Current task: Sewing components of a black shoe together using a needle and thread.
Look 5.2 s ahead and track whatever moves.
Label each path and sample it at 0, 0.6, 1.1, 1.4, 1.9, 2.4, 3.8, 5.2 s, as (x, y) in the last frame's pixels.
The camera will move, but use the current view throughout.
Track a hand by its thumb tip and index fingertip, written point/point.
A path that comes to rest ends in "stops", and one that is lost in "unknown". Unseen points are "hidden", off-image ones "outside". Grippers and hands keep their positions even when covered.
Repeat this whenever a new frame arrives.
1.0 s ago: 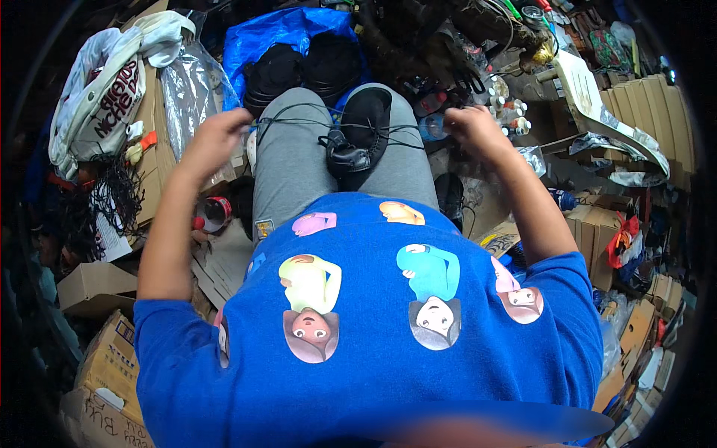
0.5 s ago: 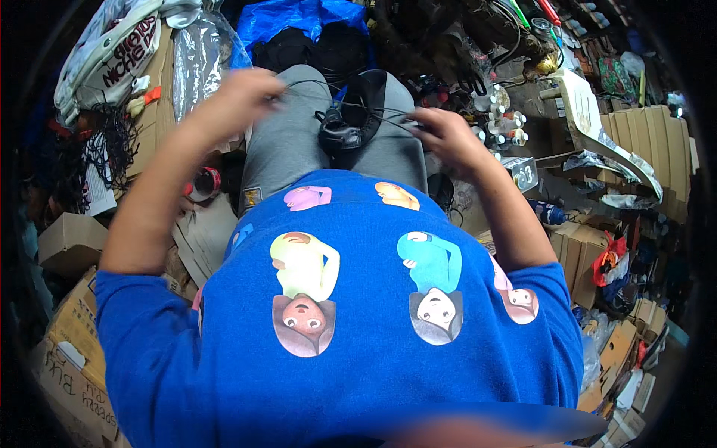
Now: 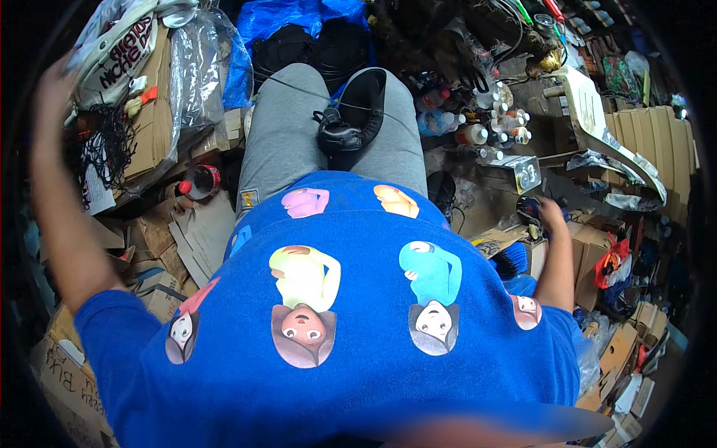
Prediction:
black shoe: (352, 116) (354, 118) (358, 119) (353, 119) (358, 113) (358, 113) (366, 111) (360, 114)
black thread with needle: (300, 90) (386, 112) (380, 115) (380, 104) (320, 102) (414, 103) (288, 95) (394, 112)
right hand: (540, 206)/(539, 200) (400, 112)/(394, 102) (401, 129)/(390, 120) (394, 117)/(391, 115) (393, 131)/(403, 124) (458, 82)/(441, 82) (389, 97)/(401, 95) (413, 122)/(399, 110)

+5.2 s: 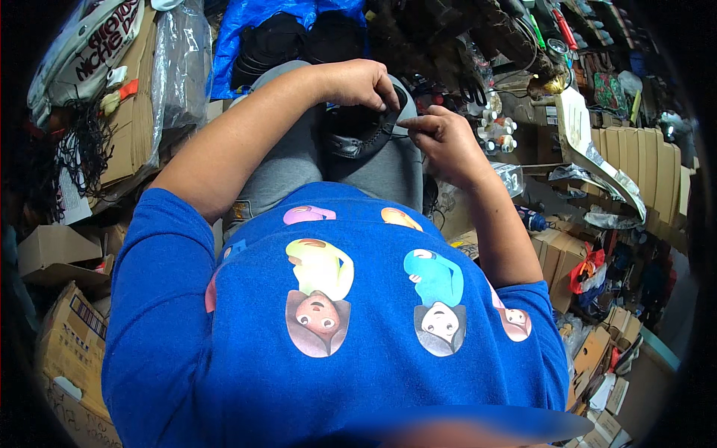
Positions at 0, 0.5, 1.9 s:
black thread with needle: (398, 124) (392, 128) (381, 121)
left hand: (380, 112)/(395, 109) (373, 122)/(394, 113) (357, 118)/(370, 115)
right hand: (417, 137)/(403, 123) (405, 139)/(395, 126) (406, 132)/(389, 121)

